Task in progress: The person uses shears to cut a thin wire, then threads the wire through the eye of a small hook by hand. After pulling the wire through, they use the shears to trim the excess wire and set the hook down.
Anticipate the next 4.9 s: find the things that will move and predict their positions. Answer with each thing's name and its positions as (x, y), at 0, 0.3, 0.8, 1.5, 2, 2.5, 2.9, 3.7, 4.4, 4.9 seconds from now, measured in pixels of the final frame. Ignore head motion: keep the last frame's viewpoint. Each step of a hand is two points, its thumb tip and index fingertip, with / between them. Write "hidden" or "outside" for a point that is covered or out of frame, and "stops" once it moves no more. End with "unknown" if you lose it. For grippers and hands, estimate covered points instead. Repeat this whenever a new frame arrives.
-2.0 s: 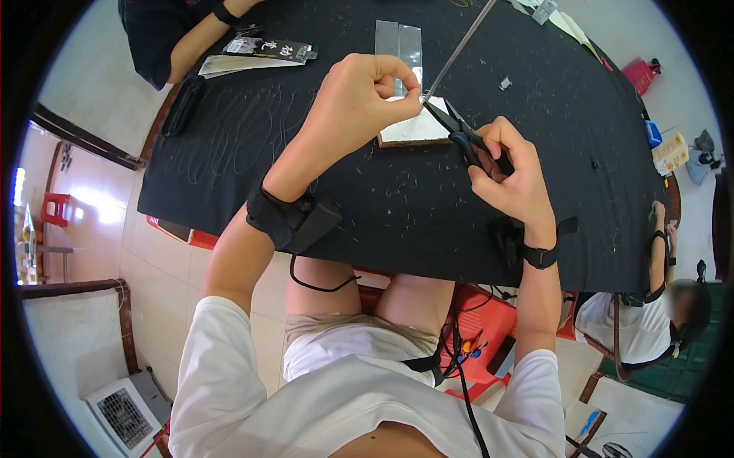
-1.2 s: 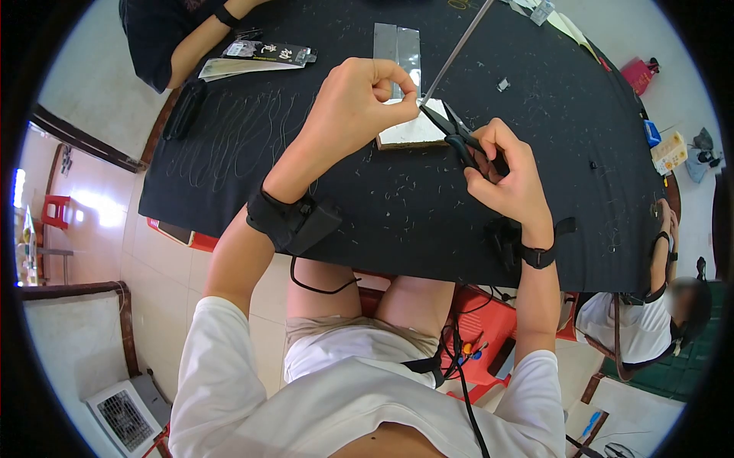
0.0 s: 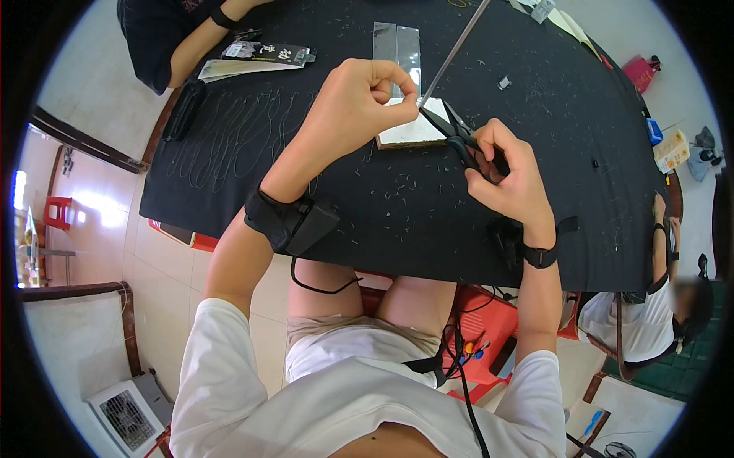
black and blue handled pliers: (455, 136) (456, 136) (456, 136) (460, 138) (491, 120) (485, 132) (492, 151) stops
thin wire with small hook: (419, 106) (419, 106) (414, 102) (408, 98) (413, 100) (429, 107) (441, 123) (455, 142) stops
right hand: (470, 173)/(492, 156) (471, 173)/(493, 157) (470, 172)/(493, 155) (475, 170)/(497, 156) (492, 144)/(507, 138) (496, 150)/(502, 139) (481, 140)/(487, 126) (466, 152)/(472, 142) stops

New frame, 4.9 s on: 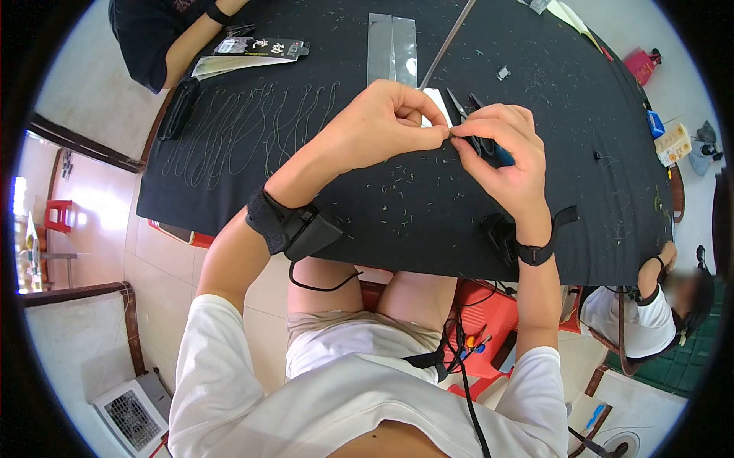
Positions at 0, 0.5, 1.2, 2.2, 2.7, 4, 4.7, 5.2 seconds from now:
black scissors: (462, 114) (462, 114) (467, 124) (507, 148) (505, 120) (462, 113) stops
thin wire with small hook: (450, 134) (448, 138) (446, 127) (442, 113) (432, 92) (421, 78) (425, 76) (428, 75)
right hand: (460, 145)/(464, 133) (459, 148)/(462, 137) (477, 147)/(494, 145) (512, 175)/(506, 164) (510, 136)/(493, 133) (477, 143)/(494, 122) stops

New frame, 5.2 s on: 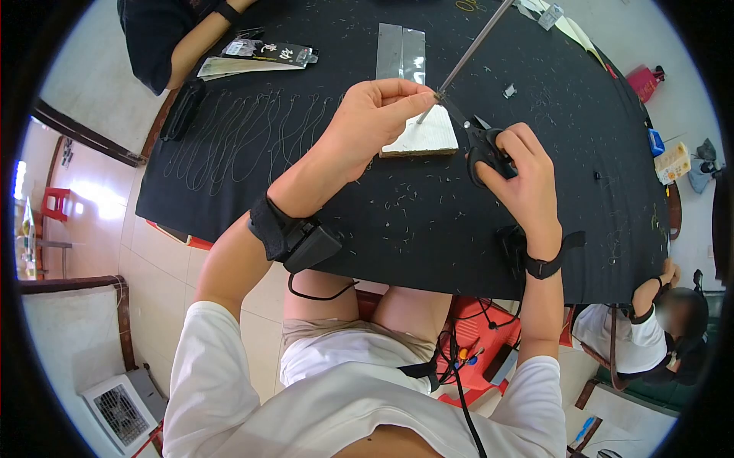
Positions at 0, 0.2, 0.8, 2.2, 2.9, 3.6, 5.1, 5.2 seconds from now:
right hand: (481, 165)/(498, 148) (483, 166)/(498, 149) (481, 168)/(498, 155) (479, 170)/(497, 163) (478, 173)/(497, 158) (475, 174)/(492, 169) stops

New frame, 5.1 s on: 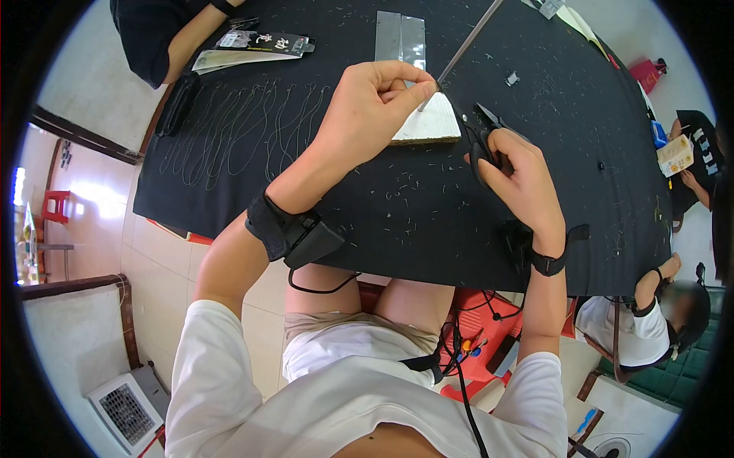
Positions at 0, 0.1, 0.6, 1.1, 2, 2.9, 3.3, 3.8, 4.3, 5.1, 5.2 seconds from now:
black scissors: (473, 132) (474, 131) (497, 117) (478, 146) (473, 161) stops
thin wire with small hook: (439, 86) (441, 85) (446, 88) (455, 114) (470, 145) (470, 148) (469, 151) (456, 147) (482, 104) (472, 89) (472, 87)
left hand: (432, 92)/(427, 86) (431, 91)/(429, 85) (436, 94)/(435, 90) (443, 112)/(443, 112) (455, 146)/(453, 145) (458, 149)/(456, 150) (458, 144)/(457, 148) (441, 102)/(447, 112) (421, 76)/(431, 86) (393, 57)/(405, 63) (389, 54)/(401, 60)
right hand: (478, 164)/(498, 162) (478, 161)/(497, 162) (494, 137)/(512, 148) (486, 165)/(505, 160) (481, 156)/(488, 143) (480, 158)/(484, 147) (481, 161)/(488, 153) (483, 165)/(489, 158) (524, 129)/(530, 126) stops

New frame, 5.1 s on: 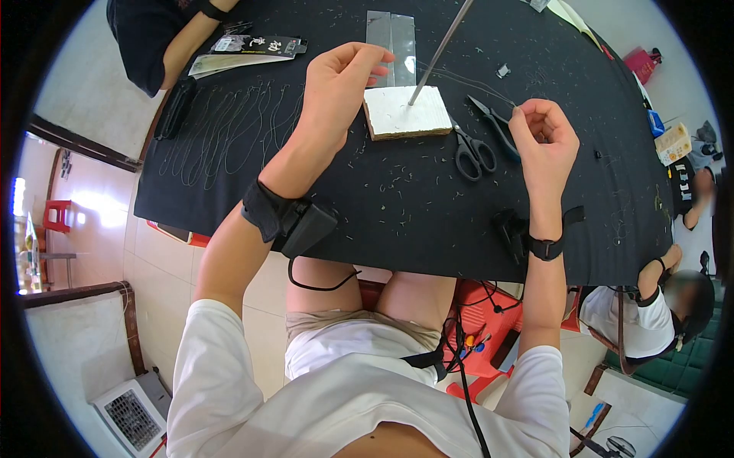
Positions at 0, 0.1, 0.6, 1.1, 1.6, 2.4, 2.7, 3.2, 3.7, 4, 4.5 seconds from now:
thin wire with small hook: (458, 78) (457, 76) (453, 73) (411, 58) (287, 133) (326, 130) (326, 129) (327, 123) (324, 137) stops
left hand: (379, 51)/(391, 57) (375, 49)/(388, 54) (367, 40)/(376, 39) (271, 13)/(298, 7) (208, 177)/(226, 178) (303, 194)/(303, 183) (309, 192)/(307, 183) (175, 283)/(134, 152) unknown
right hand: (515, 110)/(520, 109) (516, 111)/(521, 110) (511, 113)/(516, 111) (494, 104)/(499, 102) (338, 84)/(347, 82) (344, 86)/(346, 84) (344, 80)/(346, 78) (325, 64)/(320, 54) (411, 105)/(408, 90) (446, 123)/(447, 113) (500, 141)/(500, 132)

